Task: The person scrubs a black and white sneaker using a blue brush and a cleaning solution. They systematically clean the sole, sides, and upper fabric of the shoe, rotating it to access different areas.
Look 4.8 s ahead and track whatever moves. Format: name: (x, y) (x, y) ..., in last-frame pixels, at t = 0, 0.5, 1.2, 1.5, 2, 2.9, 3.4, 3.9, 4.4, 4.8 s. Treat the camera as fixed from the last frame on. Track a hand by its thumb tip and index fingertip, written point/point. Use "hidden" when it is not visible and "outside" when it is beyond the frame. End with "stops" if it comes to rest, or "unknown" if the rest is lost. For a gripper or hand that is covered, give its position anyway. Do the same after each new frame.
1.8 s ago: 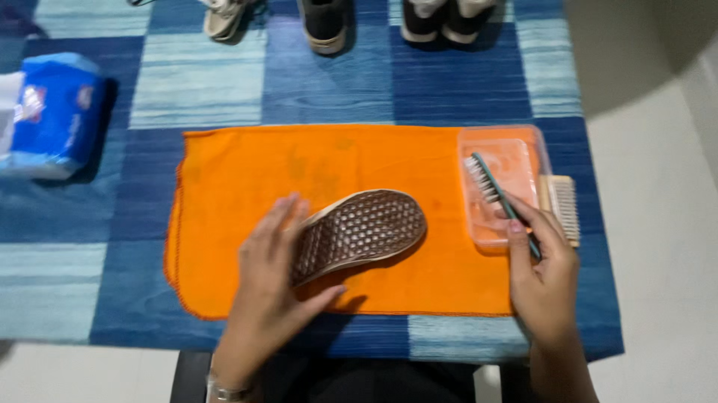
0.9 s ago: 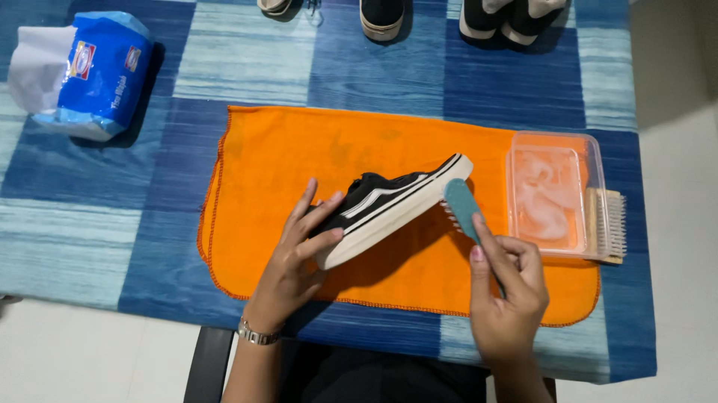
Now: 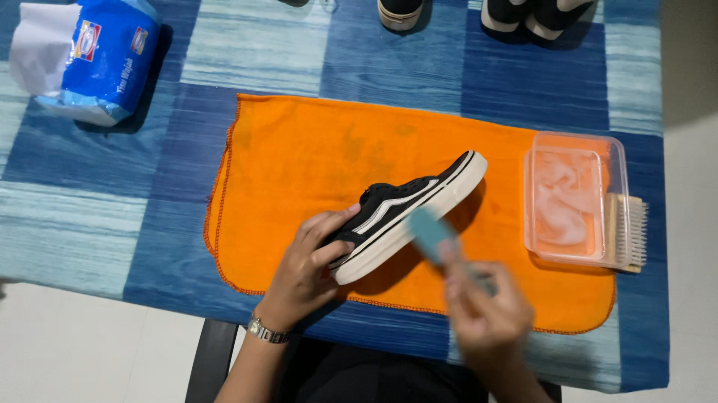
blue scrubbing brush: (447, 250) (474, 235) (445, 257) (405, 285) (440, 254) (454, 240) (481, 227) (478, 216) (430, 243) (447, 239)
right hand: (442, 277)/(432, 256) (471, 262)/(473, 240) (434, 289)/(434, 275) (414, 302)/(403, 282) (434, 283)/(430, 261) (443, 270)/(432, 260) (478, 251)/(481, 232) (480, 244)/(493, 222) (448, 261)/(451, 239) (451, 259)/(455, 239)

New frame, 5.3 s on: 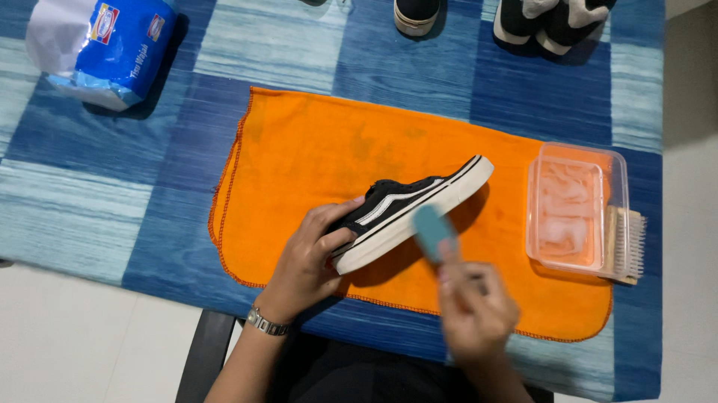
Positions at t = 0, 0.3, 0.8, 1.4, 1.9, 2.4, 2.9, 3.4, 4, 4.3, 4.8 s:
blue scrubbing brush: (444, 247) (464, 241) (440, 255) (479, 231) (438, 255) (430, 263) (395, 290) (407, 275) (388, 298) (433, 275) (437, 262)
left hand: (353, 250)/(354, 238) (352, 253)/(353, 237) (345, 255)/(354, 239) (351, 253)/(356, 242) (361, 260)/(359, 245) (351, 250)/(359, 251) (368, 267)/(357, 247) (360, 259)/(358, 242) (365, 269)/(359, 242) stops
right hand: (455, 264)/(462, 245) (459, 270)/(454, 255) (432, 287)/(432, 265) (469, 260)/(469, 254) (433, 286)/(426, 264) (432, 291)/(424, 267) (405, 307)/(395, 282) (421, 297)/(420, 271) (403, 315)/(394, 289) (426, 304)/(423, 294) (430, 291)/(431, 270)

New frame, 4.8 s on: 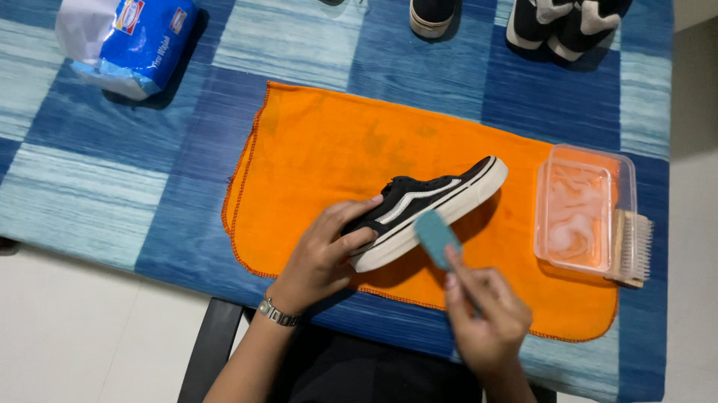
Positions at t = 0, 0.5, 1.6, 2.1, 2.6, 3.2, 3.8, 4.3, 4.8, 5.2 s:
black and white sneaker: (421, 207) (415, 192) (398, 197) (402, 191) (361, 193) (369, 197) (367, 199) stops
blue scrubbing brush: (450, 255) (520, 231) (528, 247) (504, 232) (492, 226) (459, 226) (490, 223) (492, 225) (494, 225) (477, 226)
left hand: (377, 256)/(375, 237) (331, 247)/(357, 203) (420, 228)/(442, 207) (421, 222)/(438, 191) (390, 221)/(400, 192) (403, 229)/(406, 202) (398, 232)/(405, 202) stops
right hand: (442, 283)/(444, 262) (520, 249)/(543, 223) (538, 260)/(544, 235) (524, 245)/(509, 221) (510, 233)/(498, 213) (489, 234)/(464, 213) (518, 256)/(488, 213) (525, 254)/(491, 215) (524, 256)/(493, 217) (503, 246)/(471, 219)

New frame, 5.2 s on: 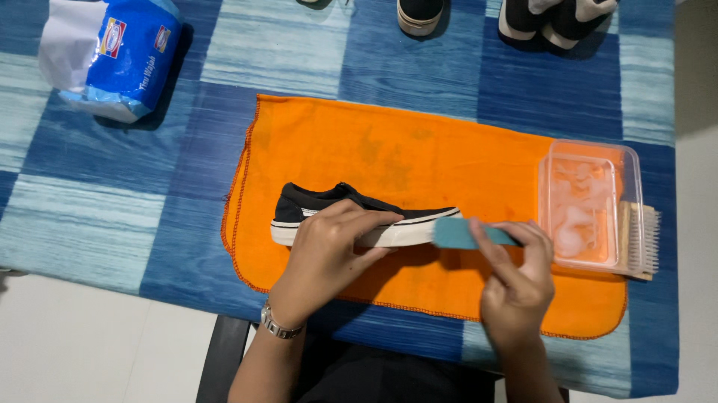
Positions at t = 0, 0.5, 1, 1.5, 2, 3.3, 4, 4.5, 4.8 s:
black and white sneaker: (359, 217) (359, 217) (360, 220) (361, 222) (364, 223) (363, 230) (364, 234) (366, 228) (366, 228)
blue scrubbing brush: (473, 234) (471, 225) (473, 229) (477, 233) (467, 235) (487, 237) (441, 248) (511, 237) (518, 242)
left hand: (390, 247)/(397, 216) (388, 252)/(398, 218) (388, 255)/(397, 225) (392, 259)/(392, 214) (389, 263)/(394, 209) (390, 271)/(393, 220) (387, 275)/(394, 222) (390, 264)/(401, 225) (434, 262)/(438, 228)
right hand: (502, 252)/(466, 228) (494, 241)/(462, 220) (502, 257)/(469, 224) (506, 258)/(472, 227) (501, 263)/(465, 231) (525, 261)/(487, 227) (488, 264)/(446, 234) (535, 277)/(503, 228) (514, 268)/(529, 232)

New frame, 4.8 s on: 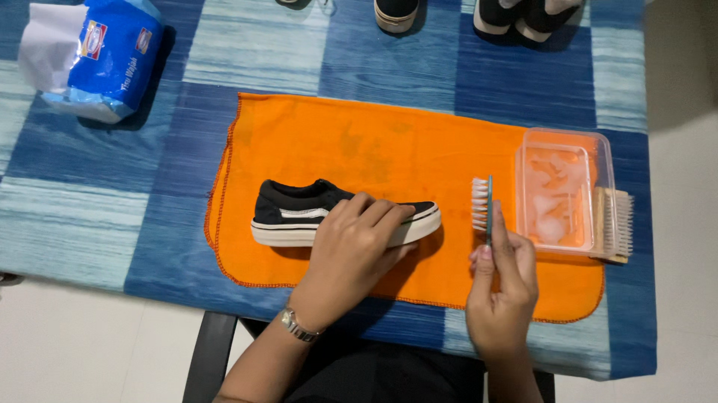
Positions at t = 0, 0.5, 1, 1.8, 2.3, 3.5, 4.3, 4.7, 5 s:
black and white sneaker: (341, 215) (381, 189) (384, 181) (380, 181) (381, 181) (376, 182) (376, 184) (375, 184) (380, 188)
blue scrubbing brush: (487, 224) (490, 236) (466, 260) (491, 232) (451, 258) (489, 226) (469, 241) (469, 242) (488, 221)
left hand: (409, 247)/(409, 212) (368, 229)/(385, 218) (381, 216)/(403, 204) (392, 217)/(407, 204) (400, 218)/(404, 200) (394, 218)/(402, 206) (398, 226)/(406, 210) (399, 227)/(404, 210) (382, 228)/(393, 222)
right hand: (485, 250)/(497, 214) (488, 260)/(503, 225) (463, 265)/(466, 246) (483, 246)/(489, 230) (459, 262)/(447, 252) (488, 241)/(495, 221) (477, 247)/(484, 226) (477, 248)/(485, 224) (488, 239)/(498, 217)

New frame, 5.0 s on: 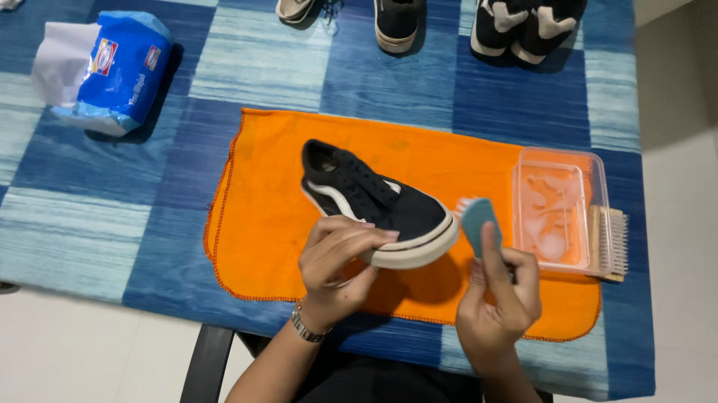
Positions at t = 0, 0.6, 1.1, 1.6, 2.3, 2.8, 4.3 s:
black and white sneaker: (379, 206) (383, 197) (379, 196) (366, 196) (365, 196) (380, 197) (412, 214)
blue scrubbing brush: (485, 238) (473, 274) (440, 283) (472, 256) (476, 248) (474, 268) (469, 287)
left hand: (381, 245)/(391, 239) (372, 240)/(382, 241) (371, 240)/(387, 239) (377, 239)/(391, 236) (376, 244)/(399, 240) (376, 241)/(388, 243) (390, 257)/(380, 257)
right hand: (485, 256)/(494, 235) (466, 292)/(472, 265) (457, 293)/(453, 264) (469, 278)/(466, 251) (478, 270)/(477, 243) (476, 283)/(479, 254) (465, 309)/(476, 282)

